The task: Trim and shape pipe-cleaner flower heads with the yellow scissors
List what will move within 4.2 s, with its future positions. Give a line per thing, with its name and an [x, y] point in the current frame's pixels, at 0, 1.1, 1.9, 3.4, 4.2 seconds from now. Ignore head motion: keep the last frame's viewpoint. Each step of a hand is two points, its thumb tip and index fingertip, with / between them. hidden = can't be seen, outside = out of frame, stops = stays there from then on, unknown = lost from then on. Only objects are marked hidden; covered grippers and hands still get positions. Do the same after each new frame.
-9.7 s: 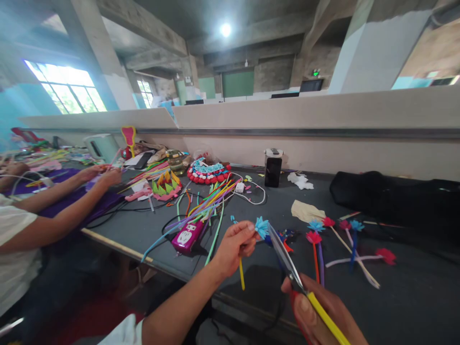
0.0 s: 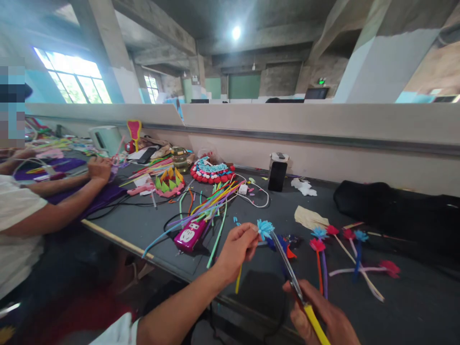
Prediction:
scissors with yellow and red handles: [300, 297] [300, 296] [303, 296] [296, 274] [282, 271]
light blue flower with yellow stem: [264, 230] [265, 233] [267, 232] [253, 217] [254, 214]
left hand: [261, 227]/[257, 241] [262, 228]/[259, 242] [261, 230]/[262, 243] [254, 220]/[249, 228] [251, 214]/[247, 227]
right hand: [288, 306]/[284, 292] [290, 302]/[287, 288] [294, 305]/[285, 296] [283, 277]/[278, 266] [274, 275]/[279, 257]

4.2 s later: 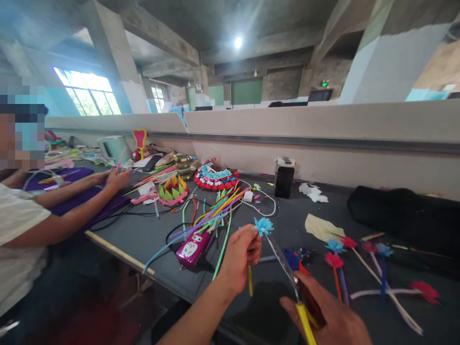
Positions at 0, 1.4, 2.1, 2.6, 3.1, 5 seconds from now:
scissors with yellow and red handles: [297, 295] [305, 301] stops
light blue flower with yellow stem: [262, 228] [264, 233] stops
left hand: [259, 228]/[255, 242] [260, 232]/[254, 246] [262, 235]/[254, 248] [262, 238]/[254, 249] stops
right hand: [288, 300]/[293, 277] [290, 311]/[285, 304] [290, 305]/[289, 290] unknown

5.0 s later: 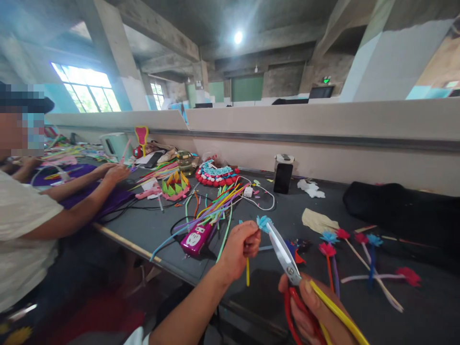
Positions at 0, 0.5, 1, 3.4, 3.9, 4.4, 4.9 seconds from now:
scissors with yellow and red handles: [295, 278] [298, 288] [293, 286] [300, 286] [298, 290] [300, 290] [302, 290]
right hand: [299, 276]/[281, 291] [287, 294]/[285, 279] [285, 290]/[288, 273] [307, 282]/[284, 306] [286, 297]/[282, 287] unknown

